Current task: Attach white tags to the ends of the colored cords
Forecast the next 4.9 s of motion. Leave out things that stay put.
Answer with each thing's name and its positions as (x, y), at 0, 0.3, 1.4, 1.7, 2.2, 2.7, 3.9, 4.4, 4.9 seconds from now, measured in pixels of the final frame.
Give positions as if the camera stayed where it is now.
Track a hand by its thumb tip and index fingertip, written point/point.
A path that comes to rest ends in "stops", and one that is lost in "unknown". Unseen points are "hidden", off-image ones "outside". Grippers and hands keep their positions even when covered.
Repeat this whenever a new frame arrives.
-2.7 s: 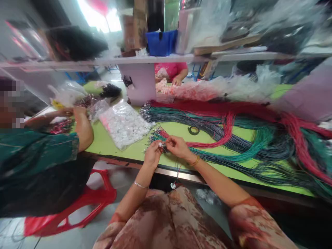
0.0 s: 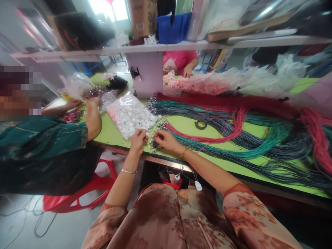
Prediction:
white tag with cords: (147, 133) (151, 137) (158, 138) (158, 138) (159, 137) (161, 137) (162, 138) stops
left hand: (147, 130)/(146, 132) (151, 135)/(152, 133) (158, 136)/(158, 134) (158, 136)/(157, 135) (160, 135)/(160, 133) (160, 135)/(160, 134) (162, 136)/(161, 136) (165, 134)/(164, 134) (164, 134)/(164, 134)
right hand: (156, 139)/(157, 141) (158, 138)/(159, 140) (160, 139)/(163, 141) (160, 140)/(162, 143) (168, 133)/(169, 134) (161, 128)/(162, 129) (165, 140)/(166, 142) (174, 127)/(175, 129) (176, 125)/(176, 126)

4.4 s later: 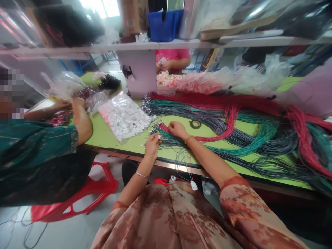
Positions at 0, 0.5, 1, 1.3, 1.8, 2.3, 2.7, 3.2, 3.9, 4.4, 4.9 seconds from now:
white tag with cords: (159, 137) (159, 138) (157, 138) (157, 138) (160, 140) (162, 144) (191, 178) (188, 177) stops
white tag with cords: hidden hidden hidden hidden hidden hidden hidden hidden (143, 136) (150, 140) (154, 144)
left hand: (159, 135)/(159, 134) (159, 135)/(159, 135) (156, 136)/(157, 134) (157, 136)/(157, 134) (160, 137)/(160, 136) (163, 144)/(164, 141) (188, 176)/(193, 170) (143, 130)/(144, 128) (142, 136)/(140, 132) (150, 142)/(149, 139) (154, 142)/(154, 140)
right hand: (169, 127)/(170, 129) (170, 125)/(171, 126) (160, 130)/(160, 132) (163, 137)/(165, 139) (162, 139)/(165, 141) (165, 138)/(167, 141) (161, 144)/(161, 143) (158, 149)/(160, 147) (153, 143)/(153, 144) (157, 142)/(158, 145) (157, 144)/(161, 148)

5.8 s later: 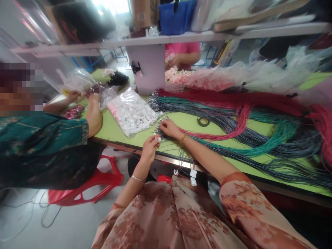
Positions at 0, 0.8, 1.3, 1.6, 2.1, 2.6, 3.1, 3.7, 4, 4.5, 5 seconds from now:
black tape roll: (203, 121) (203, 121) (203, 121) (203, 121) (203, 121) (203, 121) (203, 121) (203, 121) (203, 121) (198, 119) (177, 142)
white tag with cords: (159, 139) (160, 136) (165, 137) (165, 132) (164, 138) (167, 133) (171, 135) (172, 133) (174, 134) (167, 141) (164, 143)
left hand: (159, 138)/(159, 137) (160, 135)/(160, 134) (165, 135)/(164, 133) (165, 131)/(165, 130) (165, 136)/(165, 135) (168, 131)/(167, 130) (171, 132)/(170, 132) (174, 131)/(172, 132) (175, 132)/(172, 135) (177, 138)/(172, 144) (173, 137)/(173, 141)
right hand: (160, 127)/(161, 129) (168, 138)/(168, 138) (168, 139)/(170, 142) (175, 123)/(175, 126) (174, 120)/(174, 122) (174, 134)/(174, 134) (174, 136)/(175, 136) (176, 135)/(176, 137) (177, 134)/(177, 137) (199, 123)/(199, 124) (180, 146)/(185, 148)

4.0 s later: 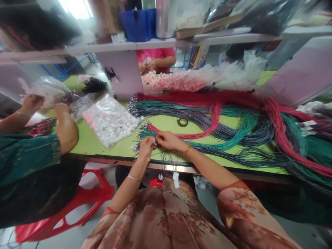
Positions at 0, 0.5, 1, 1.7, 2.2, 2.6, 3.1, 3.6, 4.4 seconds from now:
black tape roll: (183, 122) (177, 121) (157, 147) (159, 149) (159, 149) (155, 144) (149, 143) (152, 142) (156, 140)
white tag with cords: (155, 140) (148, 147) (145, 150) (147, 151) (149, 152) (149, 153) (149, 153) (149, 154) (153, 154)
left hand: (155, 137)/(153, 140) (157, 144)/(154, 149) (153, 143)/(155, 146) (154, 147)/(156, 145) (156, 149)/(156, 151) (159, 152)/(160, 153) (155, 152)/(158, 152) (155, 150)/(157, 153) (157, 152)/(158, 157)
right hand: (158, 139)/(159, 142) (178, 125)/(179, 126) (161, 151)/(165, 153) (156, 151)/(158, 148) (158, 142)/(160, 142) (154, 144)/(156, 145) (149, 147)/(148, 143) unknown

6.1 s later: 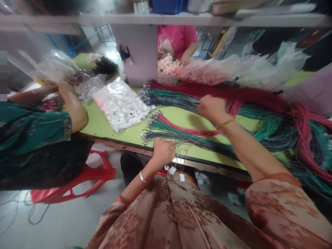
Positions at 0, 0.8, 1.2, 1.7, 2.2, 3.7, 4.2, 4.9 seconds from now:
white tag with cords: hidden hidden hidden (149, 128) (154, 133) (152, 133) (151, 132) (156, 133)
left hand: (173, 145)/(173, 149) (157, 149)/(158, 145) (144, 117)/(147, 114) (149, 126)/(147, 125) (153, 131)/(151, 132) (151, 130)/(151, 130) (150, 129)/(149, 130) (155, 130)/(156, 130)
right hand: (207, 100)/(209, 103) (161, 140)/(160, 139) (152, 148)/(153, 150) (155, 132)/(155, 133) (158, 136)/(157, 137) (160, 121)/(161, 123) (156, 130)/(157, 131) (159, 135)/(160, 138)

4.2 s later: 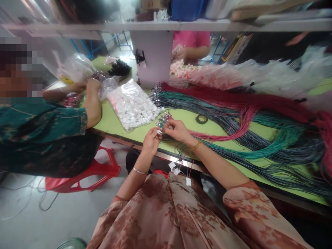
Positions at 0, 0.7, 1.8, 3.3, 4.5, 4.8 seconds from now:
white tag with cords: (159, 132) (164, 134) (163, 132) (178, 154) (168, 173) (168, 173)
small white tag: hidden hidden hidden hidden (148, 122) (159, 122)
left hand: (159, 129)/(158, 129) (164, 130)/(164, 130) (163, 129)/(164, 128) (183, 154)/(183, 149) (150, 123)/(151, 122) (159, 124)/(159, 123)
right hand: (165, 130)/(165, 131) (167, 135)/(168, 138) (170, 129)/(171, 131) (162, 145)/(162, 146) (164, 125)/(165, 128) (165, 127)/(166, 131)

